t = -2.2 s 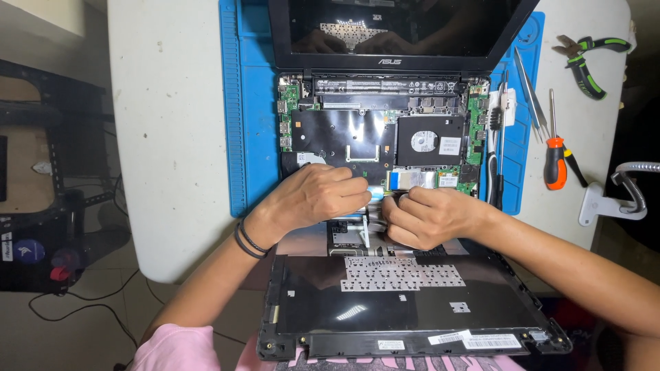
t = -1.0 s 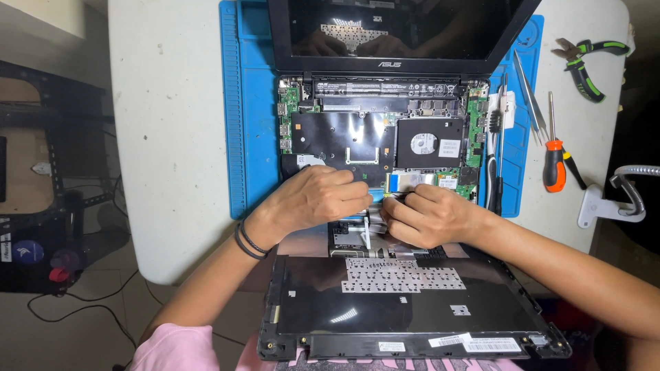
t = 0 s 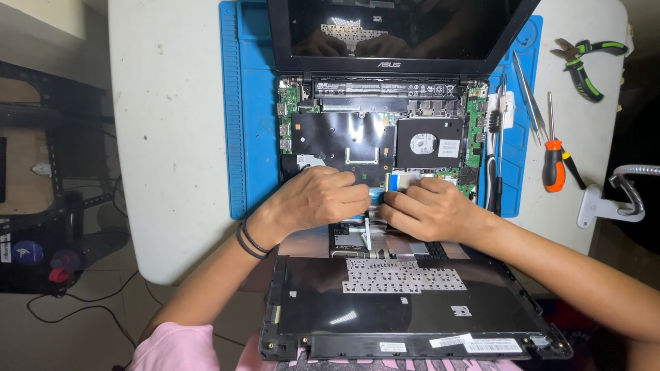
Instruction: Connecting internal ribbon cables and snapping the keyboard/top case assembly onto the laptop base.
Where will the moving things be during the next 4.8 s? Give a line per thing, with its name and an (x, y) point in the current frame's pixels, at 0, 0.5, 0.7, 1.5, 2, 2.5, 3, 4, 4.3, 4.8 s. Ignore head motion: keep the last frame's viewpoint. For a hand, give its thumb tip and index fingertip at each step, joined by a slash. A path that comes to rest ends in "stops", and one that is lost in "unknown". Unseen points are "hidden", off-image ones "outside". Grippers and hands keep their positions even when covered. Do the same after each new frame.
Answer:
left hand: (364, 188)/(346, 207) (361, 185)/(345, 207) (362, 186)/(347, 206) (367, 193)/(357, 205) (368, 195)/(345, 209) (368, 201)/(345, 209) (369, 204)/(352, 210) (373, 203)/(346, 213) (362, 219)/(354, 218) outside/(358, 353)
right hand: (385, 207)/(388, 210) (384, 219)/(387, 215) (385, 220)/(386, 215) (387, 213)/(394, 216) (381, 208)/(391, 205) (384, 208)/(391, 209) (383, 216)/(394, 214) (386, 211)/(392, 206) (385, 209)/(395, 210) (394, 196)/(404, 214)

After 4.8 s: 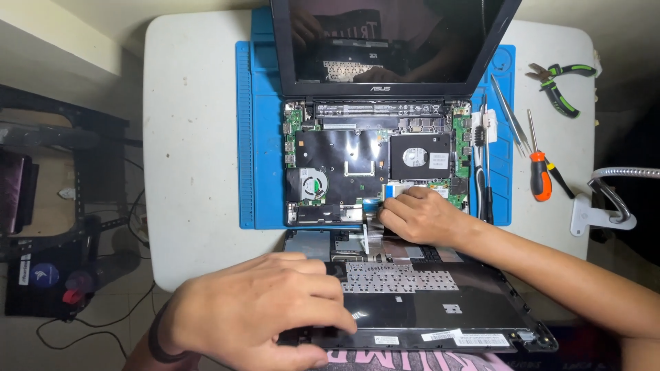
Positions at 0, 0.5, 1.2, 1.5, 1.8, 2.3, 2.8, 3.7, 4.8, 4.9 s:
left hand: (328, 356)/(351, 330) outside/(356, 355) (371, 365)/(356, 354) (333, 363)/(356, 351) (303, 266)/(337, 274) (358, 216)/(357, 214) (366, 209)/(352, 215) (362, 203)/(349, 214) (362, 203)/(354, 211) (362, 203)/(355, 211)
right hand: (387, 202)/(397, 219) (383, 210)/(398, 220) (385, 208)/(397, 220) (386, 207)/(399, 221) (389, 205)/(403, 224) (385, 213)/(397, 220) (378, 213)/(390, 211) (379, 216)/(393, 217) (380, 213)/(380, 210) (380, 213)/(379, 208)

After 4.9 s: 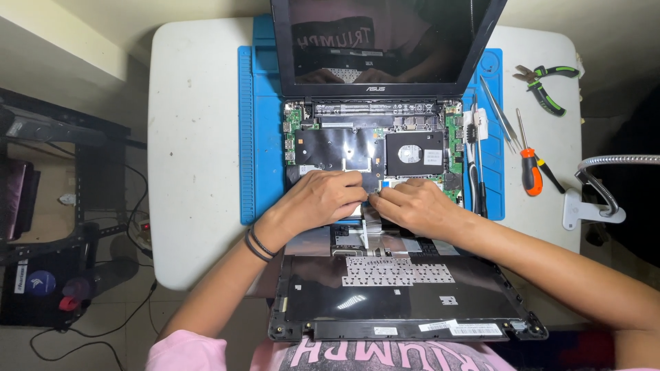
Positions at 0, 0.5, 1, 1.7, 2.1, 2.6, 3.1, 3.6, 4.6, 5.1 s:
narrow white ribbon cable: (364, 234) (364, 232) (361, 225) (364, 224) (363, 222) stops
left hand: (360, 197)/(353, 205) (314, 220)/(326, 225) (281, 346)/(317, 313) (352, 197)/(350, 192) (352, 190)/(351, 190) (354, 197)/(357, 202) (355, 192)/(365, 200) (354, 195)/(356, 201) (346, 193)/(347, 193) (348, 195)/(348, 194)
right hand: (377, 206)/(376, 203) (373, 219)/(367, 217) (364, 202)/(361, 202) (366, 206)/(366, 208) (362, 207)/(361, 204) (365, 203)/(360, 203) (365, 203)/(363, 204) (366, 204)/(365, 204) (360, 203)/(366, 204) (358, 205)/(365, 205)

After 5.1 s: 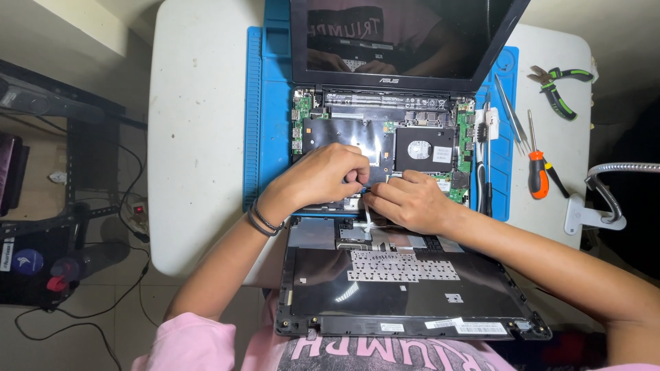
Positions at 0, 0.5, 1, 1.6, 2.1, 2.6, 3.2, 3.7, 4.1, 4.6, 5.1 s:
black keyboard top case: (404, 278) (404, 278) (404, 278) (404, 278) (414, 266) (414, 252) (411, 244) (394, 177) (385, 155) stops
left hand: (356, 188)/(356, 186) (355, 187)/(356, 186) (351, 188)/(362, 171) (351, 211)/(358, 206) (362, 273)/(388, 263) (342, 211)/(376, 221) (280, 224)/(335, 218) (285, 154)/(302, 157) (291, 126)/(298, 117) (305, 124)/(286, 83) (313, 121)/(306, 84)
right hand: (367, 198)/(373, 199) (369, 197)/(372, 192) (370, 193)/(371, 196) (452, 208)/(443, 211) (468, 274)/(450, 266) (473, 208)/(428, 215) (555, 241)/(509, 233) (508, 167)/(490, 161) (496, 128)/(490, 121) (473, 122)/(488, 100) (461, 114)/(473, 98)

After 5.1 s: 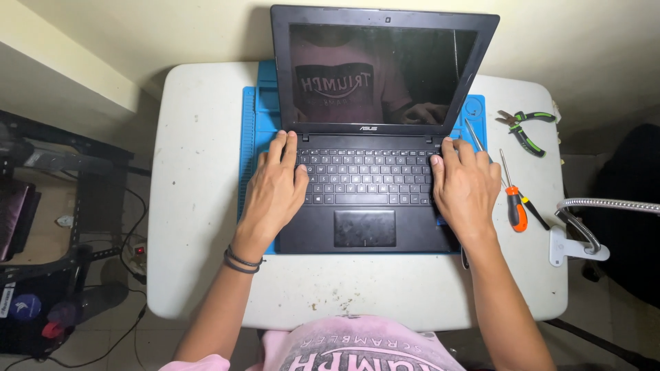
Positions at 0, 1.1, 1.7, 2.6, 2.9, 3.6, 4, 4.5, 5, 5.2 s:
left hand: (299, 167)/(294, 135) (347, 176)/(335, 141) (349, 183)/(340, 144) (328, 190)/(306, 147) (328, 191)/(304, 146) (332, 225)/(307, 158) (329, 229)/(309, 157) (342, 191)/(306, 142) (315, 185)/(296, 146) (313, 189)/(295, 146)
right hand: (434, 157)/(445, 142) (379, 163)/(388, 140) (366, 167)/(373, 143) (352, 172)/(355, 144) (332, 167)/(335, 143) (403, 235)/(413, 171) (405, 232)/(420, 169) (421, 173)/(435, 149) (335, 168)/(327, 146) (320, 162)/(318, 143)

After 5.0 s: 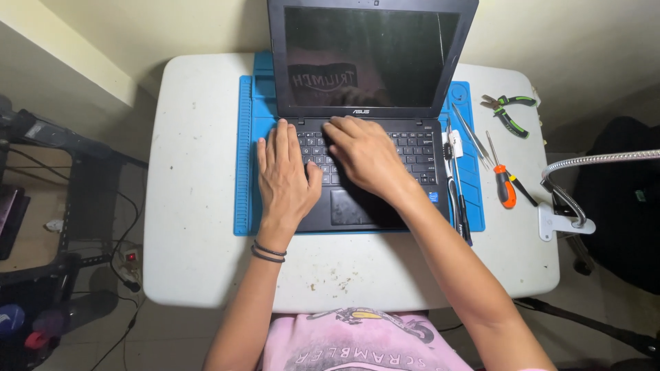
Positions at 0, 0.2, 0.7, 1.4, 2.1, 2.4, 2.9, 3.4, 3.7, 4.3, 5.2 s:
left hand: (312, 165)/(293, 128) (310, 169)/(293, 127) (309, 173)/(292, 129) (322, 184)/(298, 146) (301, 162)/(287, 127) (305, 167)/(286, 128) (280, 145)/(270, 125) (287, 197)/(289, 203) (288, 194)/(295, 205) (274, 131)/(274, 145) (287, 120)/(282, 139)
right hand: (332, 148)/(323, 128) (317, 143)/(315, 125) (320, 142)/(308, 128) (374, 206)/(372, 158) (318, 156)/(309, 132) (310, 150)/(306, 132) (304, 235)/(294, 196) (310, 235)/(302, 222) (312, 227)/(303, 220) (312, 227)/(304, 219) (314, 149)/(317, 129)

